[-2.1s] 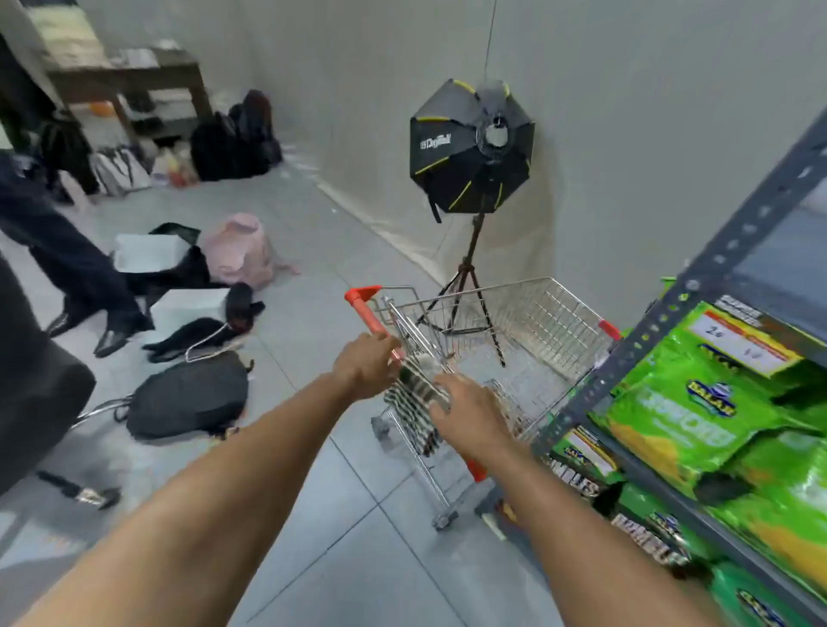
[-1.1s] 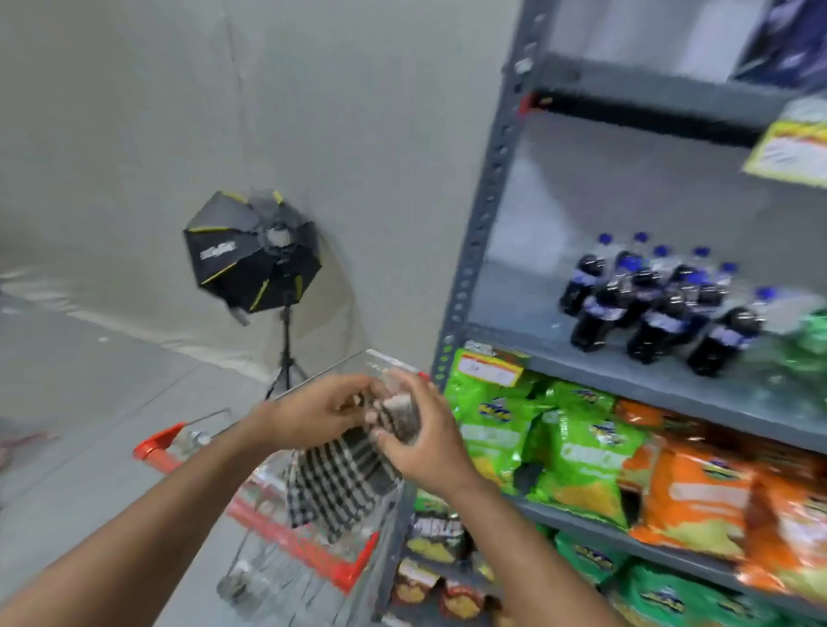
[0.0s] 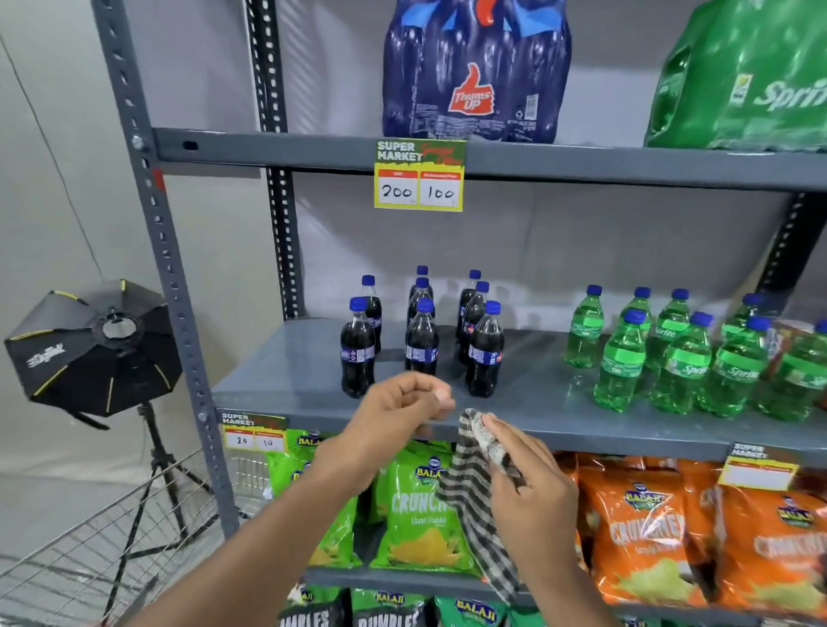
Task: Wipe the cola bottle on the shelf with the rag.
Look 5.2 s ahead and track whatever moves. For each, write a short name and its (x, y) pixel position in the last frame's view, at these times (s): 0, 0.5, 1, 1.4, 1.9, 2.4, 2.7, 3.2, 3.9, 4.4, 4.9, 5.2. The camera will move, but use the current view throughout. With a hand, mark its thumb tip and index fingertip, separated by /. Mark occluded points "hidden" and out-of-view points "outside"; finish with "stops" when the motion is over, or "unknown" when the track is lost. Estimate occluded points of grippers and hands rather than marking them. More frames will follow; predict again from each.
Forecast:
black-and-white checkered rag: (478, 494) (417, 421) (392, 385) (363, 344) (376, 366) (377, 344) (375, 348) (365, 350) (363, 387) (360, 410) (350, 407) (358, 436)
small cola bottle with blue cap: (357, 352) (357, 352) (360, 344) (357, 334) (356, 341) (353, 350) (350, 349) (342, 343) (330, 339) (329, 333) (325, 327) (332, 334)
left hand: (444, 398)/(448, 396) (359, 300)/(361, 290) (357, 292)/(373, 304) (357, 275)/(378, 288) (363, 279)/(382, 292) (358, 290)/(379, 305) (351, 288)/(373, 301) (336, 281)/(363, 290) (325, 277)/(350, 287) (326, 273)/(346, 285) (326, 267)/(341, 282) (338, 280)/(352, 295)
right hand: (492, 470)/(493, 413) (442, 405)/(417, 355) (412, 364)/(392, 321) (377, 318)/(349, 301) (395, 330)/(371, 292) (356, 337)/(338, 330) (367, 340)/(341, 323) (356, 351)/(331, 336) (374, 353)/(354, 320) (371, 381)/(356, 348) (373, 385)/(343, 346) (385, 418)/(350, 376)

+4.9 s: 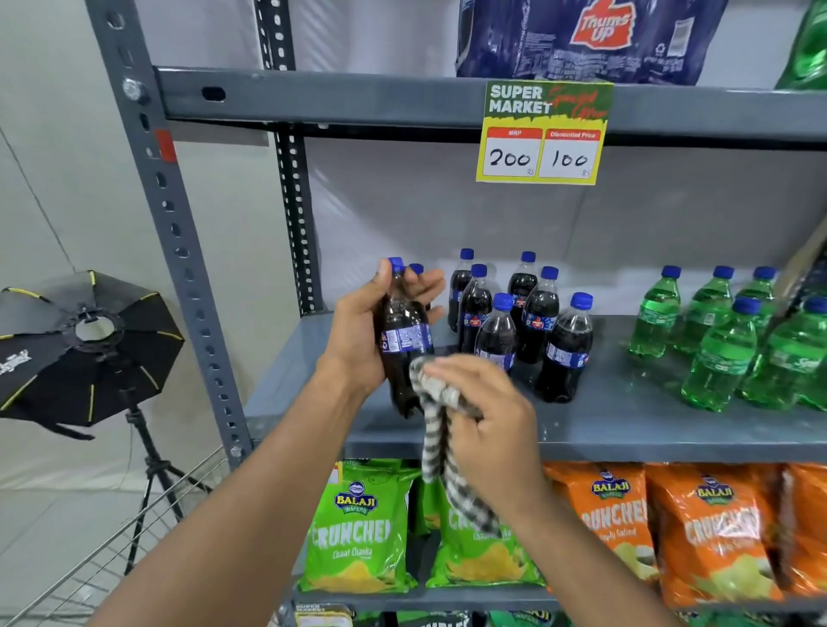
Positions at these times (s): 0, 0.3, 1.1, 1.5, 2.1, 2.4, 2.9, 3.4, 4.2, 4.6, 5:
black-and-white checkered rag: (446, 442) (453, 474) (541, 472) (571, 468) (594, 434) (555, 370) (562, 377) (563, 388) (545, 388) (586, 374) (586, 393)
small cola bottle with blue cap: (403, 341) (405, 346) (405, 358) (403, 344) stops
small cola bottle with blue cap: (495, 341) (495, 341) (495, 341) (495, 341) (528, 354) (551, 354) (554, 359) (546, 357) (535, 348) (539, 356) (532, 352)
left hand: (394, 262)/(422, 282) (405, 277)/(424, 294) (410, 296)/(422, 286) (524, 284)/(516, 255) (502, 296)/(523, 308) (517, 277)/(545, 299) (527, 274)/(554, 298) (517, 267)/(546, 292) (508, 258)/(537, 284) (522, 265)/(551, 293) (515, 261)/(534, 291)
right hand: (466, 410)/(430, 365) (478, 446)/(434, 399) (547, 431)/(533, 396) (574, 428)/(564, 392) (602, 402)/(587, 358) (563, 341)/(519, 309) (558, 351)/(522, 331) (564, 359)/(528, 331) (562, 385)/(523, 355) (550, 380)/(518, 366) (552, 401)/(514, 383)

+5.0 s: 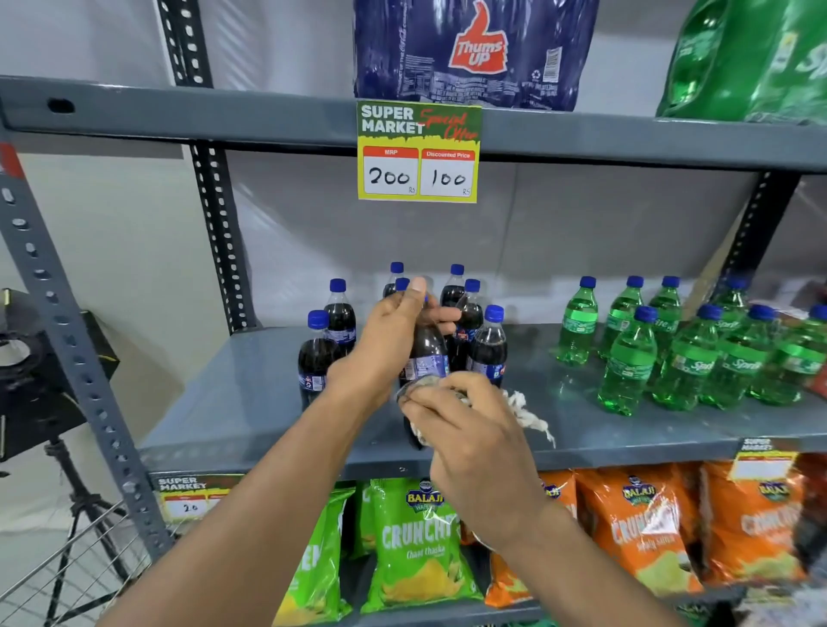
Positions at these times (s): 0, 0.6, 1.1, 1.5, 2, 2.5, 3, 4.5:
black-and-white checkered rag: (478, 407) (442, 470) (449, 481) (478, 470) (519, 471) (570, 499) (652, 513) (613, 468)
small cola bottle with blue cap: (487, 354) (487, 354) (487, 354) (487, 354) (487, 354) (487, 354) (497, 366) (566, 405)
left hand: (416, 277)/(435, 306) (399, 281)/(428, 305) (423, 287)/(445, 308) (431, 309)/(451, 320) (420, 317)/(437, 331) (512, 322)/(505, 288) (507, 312)/(519, 305) (566, 303)/(576, 323)
right hand: (445, 417)/(411, 400) (470, 438)/(425, 399) (477, 459)/(435, 416) (504, 450)/(469, 407) (539, 443)/(508, 396) (589, 478)/(558, 423) (664, 501)/(637, 450) (623, 444)/(563, 412)

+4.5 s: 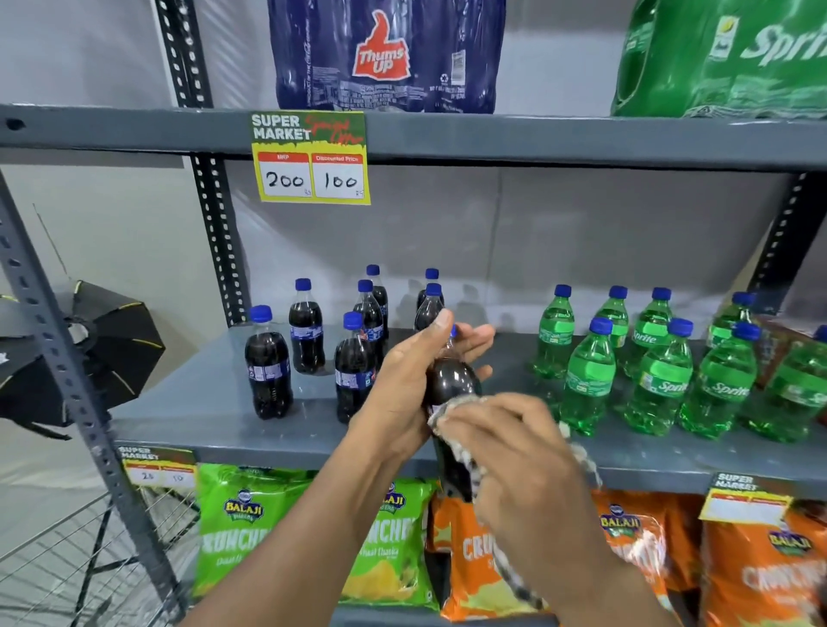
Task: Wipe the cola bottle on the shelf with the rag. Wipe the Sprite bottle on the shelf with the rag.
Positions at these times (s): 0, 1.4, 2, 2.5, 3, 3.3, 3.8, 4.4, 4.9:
black-and-white checkered rag: (478, 478) (481, 552) (492, 512) (467, 416) (482, 529) (546, 544) (569, 541) (628, 567) (701, 588)
small cola bottle with blue cap: (454, 411) (436, 400) (437, 404) (446, 416) (430, 362) (434, 365) (439, 373) stops
left hand: (454, 306)/(476, 328) (430, 294)/(455, 320) (418, 292)/(450, 322) (446, 304)/(469, 336) (445, 281)/(467, 294) (441, 302)/(458, 304) (453, 315)/(457, 315) (595, 355)/(581, 325) (626, 407)/(621, 375)
right hand: (493, 455)/(440, 417) (518, 512)/(458, 450) (523, 468)/(473, 412) (487, 410)/(443, 369) (526, 542)/(464, 485) (593, 542)/(524, 470) (618, 550)/(550, 479) (682, 587)/(605, 510) outside/(689, 574)

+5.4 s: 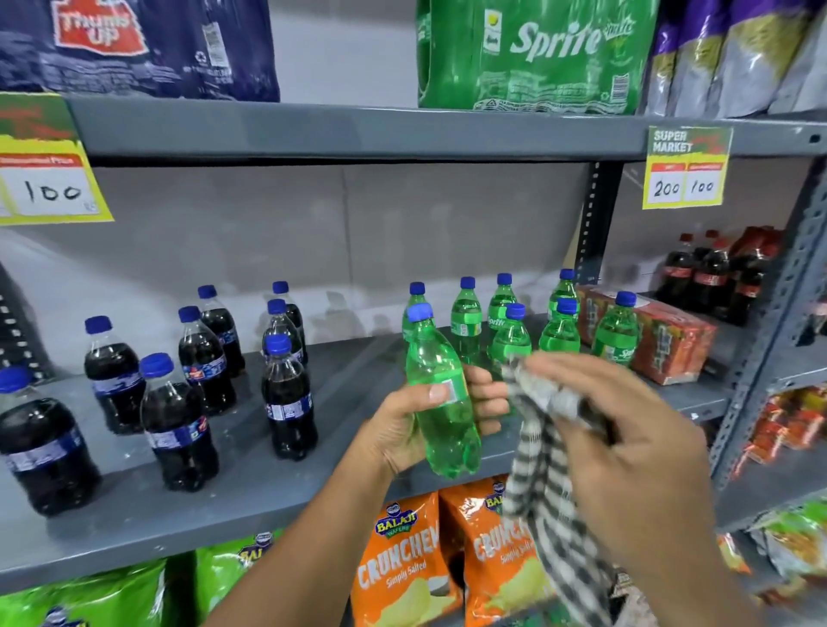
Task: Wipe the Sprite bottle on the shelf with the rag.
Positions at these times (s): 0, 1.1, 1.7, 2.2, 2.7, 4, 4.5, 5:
black-and-white checkered rag: (553, 478) (542, 431) (559, 448) (499, 518) (488, 509) (519, 597) hidden hidden
small green Sprite bottle: (439, 392) (425, 467) (438, 481) (429, 434) (444, 444) (433, 379) (436, 373) (437, 370)
left hand: (466, 380)/(499, 369) (465, 488)/(508, 459) (478, 511)/(508, 475) (403, 368)/(486, 389) (403, 374)/(481, 389) (422, 328)/(461, 348) unknown
right hand: (565, 428)/(528, 362) (545, 369)/(445, 363) (556, 376)/(458, 373) (504, 455)/(426, 397) (487, 442)/(430, 386) (568, 594)/(496, 524) unknown

